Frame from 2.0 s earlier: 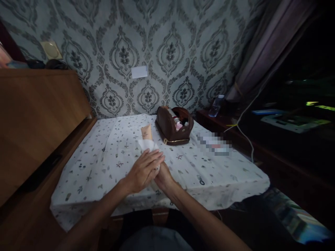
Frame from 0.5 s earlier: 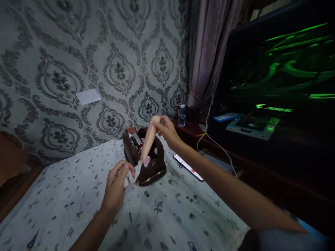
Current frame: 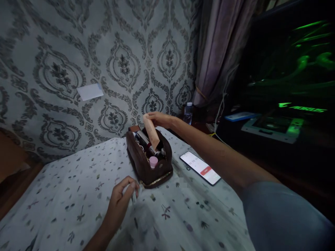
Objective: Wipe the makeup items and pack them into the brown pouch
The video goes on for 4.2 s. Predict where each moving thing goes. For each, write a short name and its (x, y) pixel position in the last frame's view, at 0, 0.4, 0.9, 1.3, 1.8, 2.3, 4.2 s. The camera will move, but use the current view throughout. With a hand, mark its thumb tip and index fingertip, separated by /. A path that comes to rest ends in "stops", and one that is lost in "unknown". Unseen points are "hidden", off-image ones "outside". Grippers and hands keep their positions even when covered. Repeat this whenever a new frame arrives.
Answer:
peach cosmetic tube: (151, 132) (155, 133) (154, 135) (154, 137) (154, 141) stops
white wipe: (132, 195) (130, 175) hidden hidden hidden hidden hidden
left hand: (136, 180)/(137, 192) (140, 165)/(144, 170) (146, 144)/(154, 149) (148, 144)/(151, 147) (145, 137)/(153, 137) (148, 135)/(151, 135) (119, 132)/(123, 132)

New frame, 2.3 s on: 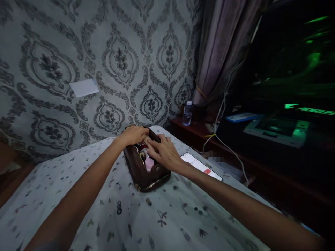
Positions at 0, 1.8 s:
left hand: (145, 135)/(149, 135) (114, 132)/(119, 132)
right hand: (147, 150)/(147, 143) (145, 145)/(144, 135)

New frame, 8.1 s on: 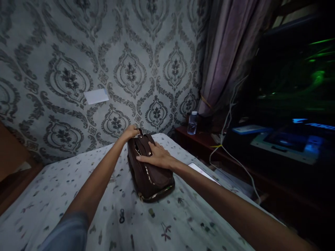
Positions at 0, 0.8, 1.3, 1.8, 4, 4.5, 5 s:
left hand: (139, 132)/(138, 134) (142, 125)/(142, 127) (143, 127)/(142, 129) (133, 134)/(134, 135) (135, 140)/(136, 136) unknown
right hand: (135, 158)/(147, 142) (137, 156)/(147, 144) (140, 152)/(148, 143) (133, 167)/(147, 142) (139, 175)/(142, 150) stops

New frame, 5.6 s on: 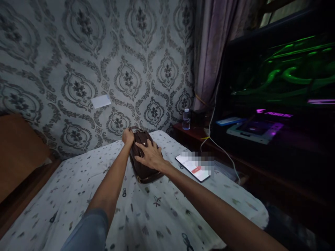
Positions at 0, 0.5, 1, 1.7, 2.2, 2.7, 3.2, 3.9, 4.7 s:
left hand: (130, 130)/(132, 130) (131, 131)/(133, 132) (143, 129)/(141, 130) (147, 130)/(146, 129) (136, 134)/(139, 131) (131, 134)/(134, 134) (132, 134)/(134, 137) (132, 138)/(135, 138) (135, 135)/(137, 141)
right hand: (136, 157)/(136, 143) (136, 157)/(137, 143) (136, 159)/(143, 139) (141, 151)/(142, 141) (137, 155)/(145, 139) (137, 156)/(140, 143) (137, 156)/(140, 143) (145, 163)/(144, 142) (144, 165)/(144, 143)

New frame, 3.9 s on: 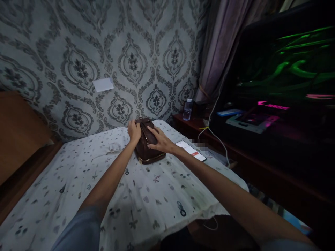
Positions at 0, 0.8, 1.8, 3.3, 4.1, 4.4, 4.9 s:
right hand: (148, 147)/(148, 127) (147, 148)/(148, 128) (147, 141)/(153, 129) (147, 140)/(147, 129) (152, 147)/(152, 138) (153, 144)/(155, 137) (158, 142)/(157, 134)

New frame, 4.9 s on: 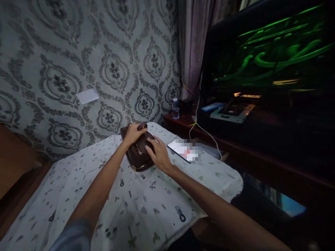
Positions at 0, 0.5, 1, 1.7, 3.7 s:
left hand: (146, 129)/(143, 132) (145, 140)/(146, 133) (145, 141)/(146, 133) (130, 131)/(130, 134) (149, 136)/(148, 140)
right hand: (147, 147)/(145, 139) (150, 142)/(151, 133) (153, 142)/(150, 133) (146, 149)/(147, 137) (146, 154)/(145, 145)

